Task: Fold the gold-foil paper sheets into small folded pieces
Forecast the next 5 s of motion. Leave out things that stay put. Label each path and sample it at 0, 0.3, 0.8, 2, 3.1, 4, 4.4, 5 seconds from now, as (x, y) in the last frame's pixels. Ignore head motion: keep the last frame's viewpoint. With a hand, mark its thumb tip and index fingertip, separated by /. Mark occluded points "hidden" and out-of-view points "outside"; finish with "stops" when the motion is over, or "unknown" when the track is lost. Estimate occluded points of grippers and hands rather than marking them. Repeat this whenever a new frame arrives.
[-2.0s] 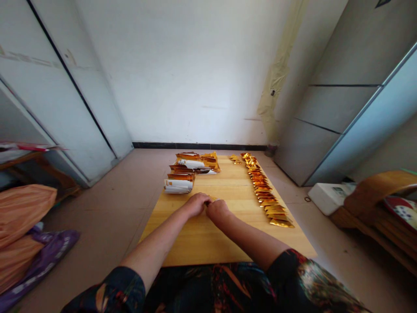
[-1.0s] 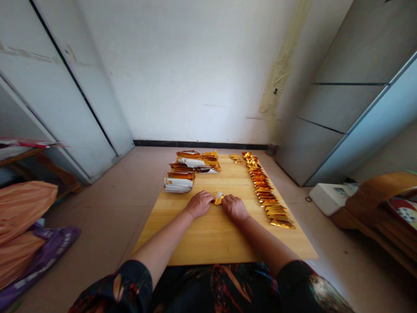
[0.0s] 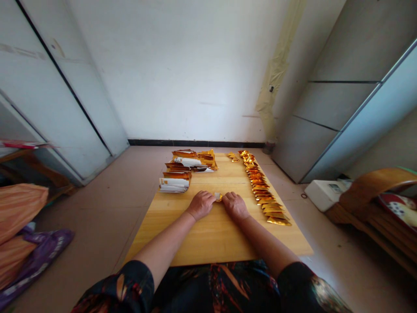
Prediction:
left hand: (211, 201)/(214, 203) (211, 201)/(215, 201) (210, 199)/(214, 198) (211, 196)/(213, 191) (213, 196)/(216, 199) (210, 196)/(215, 196) stops
right hand: (224, 201)/(224, 202) (225, 200)/(224, 201) (225, 200)/(225, 201) (225, 196)/(226, 195) (226, 196)/(226, 196) (223, 196)/(220, 197) (216, 197)/(221, 197) (218, 199)/(221, 196)

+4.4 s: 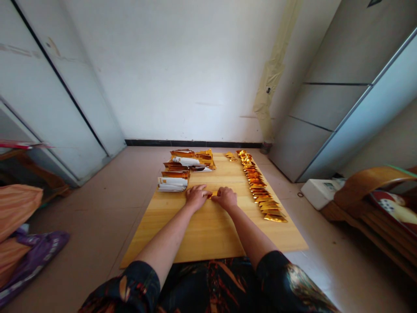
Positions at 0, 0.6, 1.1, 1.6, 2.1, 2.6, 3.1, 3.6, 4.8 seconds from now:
right hand: (213, 196)/(219, 196) (216, 198)/(219, 195) (223, 197)/(221, 196) (230, 196)/(227, 195) (211, 195)/(215, 194) (220, 196)/(219, 195) (219, 197)/(217, 198) (219, 195)/(218, 197) (218, 193)/(218, 197)

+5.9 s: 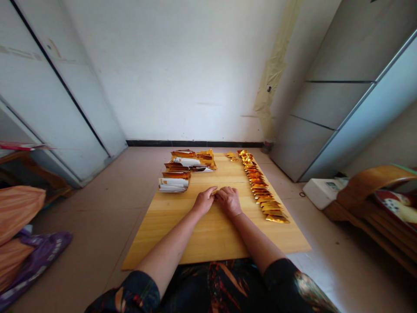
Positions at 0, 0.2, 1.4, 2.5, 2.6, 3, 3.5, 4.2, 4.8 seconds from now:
gold foil paper sheet: (214, 193) (214, 193) (222, 184) (232, 163) stops
left hand: (212, 197)/(218, 187) (212, 197)/(218, 186) (215, 192)/(213, 181) (214, 195)/(218, 192) (214, 195)/(218, 193) (214, 196)/(218, 193) (214, 196)/(218, 194) (169, 184)/(172, 186) (171, 184)/(172, 187)
right hand: (216, 194)/(216, 195) (217, 194)/(217, 196) (229, 184)/(229, 188) unknown

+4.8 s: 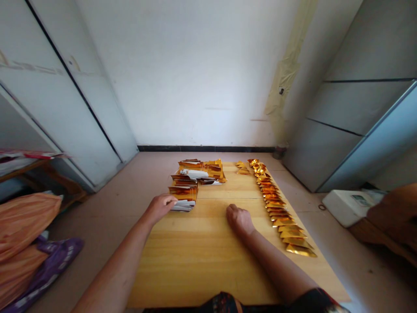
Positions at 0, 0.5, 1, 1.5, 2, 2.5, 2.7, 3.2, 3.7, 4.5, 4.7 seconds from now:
gold foil paper sheet: (182, 204) (180, 191) (207, 190) (225, 215) (225, 222) (229, 225) (228, 224) (225, 217) stops
left hand: (176, 202)/(178, 204) (174, 190)/(174, 190) (199, 188)/(198, 186) (222, 219)/(219, 213) (213, 232)/(220, 222) (222, 236)/(227, 236) (222, 231)/(224, 232) (220, 214)/(217, 205) (218, 220)/(220, 214) (219, 216)/(218, 219) (220, 216)/(218, 219)
right hand: (229, 211)/(229, 215) (230, 212)/(229, 215) (226, 214)/(224, 213) (233, 202)/(239, 193) (230, 214)/(227, 199) (235, 219)/(231, 219) (237, 228)/(232, 225) (232, 212)/(232, 216) (230, 213)/(232, 215) stops

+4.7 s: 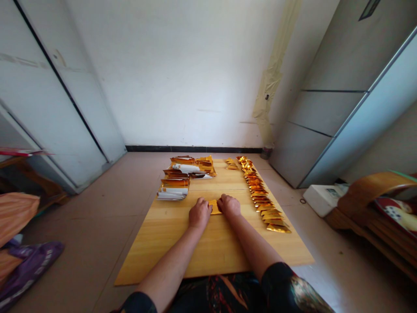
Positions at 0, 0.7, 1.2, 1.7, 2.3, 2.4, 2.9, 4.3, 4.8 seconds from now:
left hand: (210, 205)/(208, 208) (210, 207)/(211, 209) (211, 209)/(213, 210) (212, 212)/(214, 208) (208, 214)/(212, 206) (208, 214)/(212, 206) (208, 215)/(213, 206) (210, 215)/(213, 206) (212, 213)/(213, 206)
right hand: (220, 200)/(222, 202) (220, 201)/(221, 199) (220, 203)/(220, 205) (221, 207)/(216, 206) (215, 213)/(218, 212) (213, 213)/(218, 212) (224, 215)/(224, 212) (221, 215)/(221, 214) (218, 212)/(218, 213)

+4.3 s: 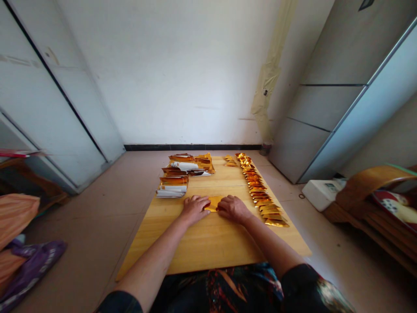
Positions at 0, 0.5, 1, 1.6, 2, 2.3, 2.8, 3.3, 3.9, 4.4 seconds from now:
left hand: (209, 211)/(211, 203) (210, 209)/(211, 203) (207, 205)/(209, 204) (204, 200)/(207, 197) (203, 199)/(207, 192) (203, 198)/(207, 192) (204, 197)/(207, 192) (207, 198)/(208, 195) (212, 202)/(213, 205) (209, 206)/(213, 207)
right hand: (220, 211)/(219, 210) (216, 208)/(216, 209) (221, 205)/(217, 206) (222, 197)/(221, 195) (220, 197)/(221, 195) (221, 196)/(222, 195) (221, 195)/(221, 194) (219, 196)/(221, 194) (219, 196)/(218, 196) (216, 202)/(219, 197)

